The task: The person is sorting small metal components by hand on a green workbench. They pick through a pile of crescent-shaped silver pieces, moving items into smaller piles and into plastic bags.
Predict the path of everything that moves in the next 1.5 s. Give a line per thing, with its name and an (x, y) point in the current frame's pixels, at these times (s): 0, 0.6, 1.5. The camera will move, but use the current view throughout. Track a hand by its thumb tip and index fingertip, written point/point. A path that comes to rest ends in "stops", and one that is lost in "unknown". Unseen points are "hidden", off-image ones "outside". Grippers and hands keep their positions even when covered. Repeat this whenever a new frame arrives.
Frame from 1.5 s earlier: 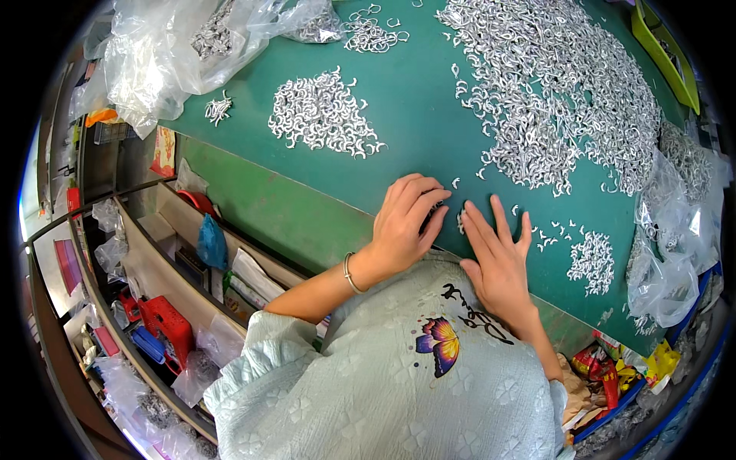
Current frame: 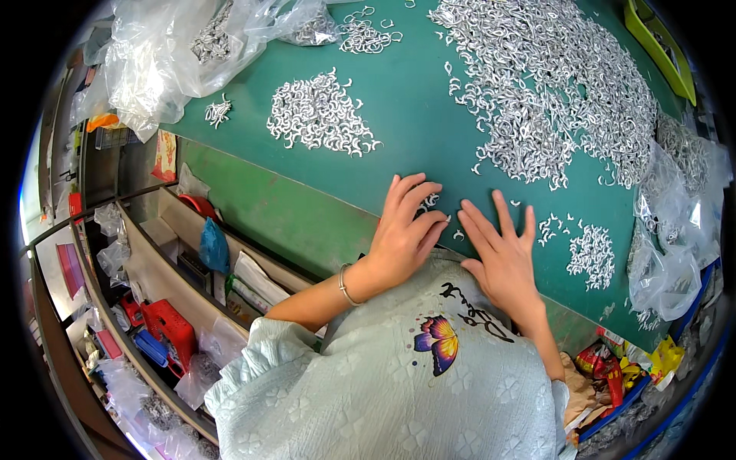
small bunch of silver crescent pieces: (429, 202) (426, 200) (423, 183)
silver crescent piece: (447, 219) (451, 234) hidden
right hand: (462, 267)/(463, 217) (473, 263)/(477, 212) (465, 229)/(478, 182)

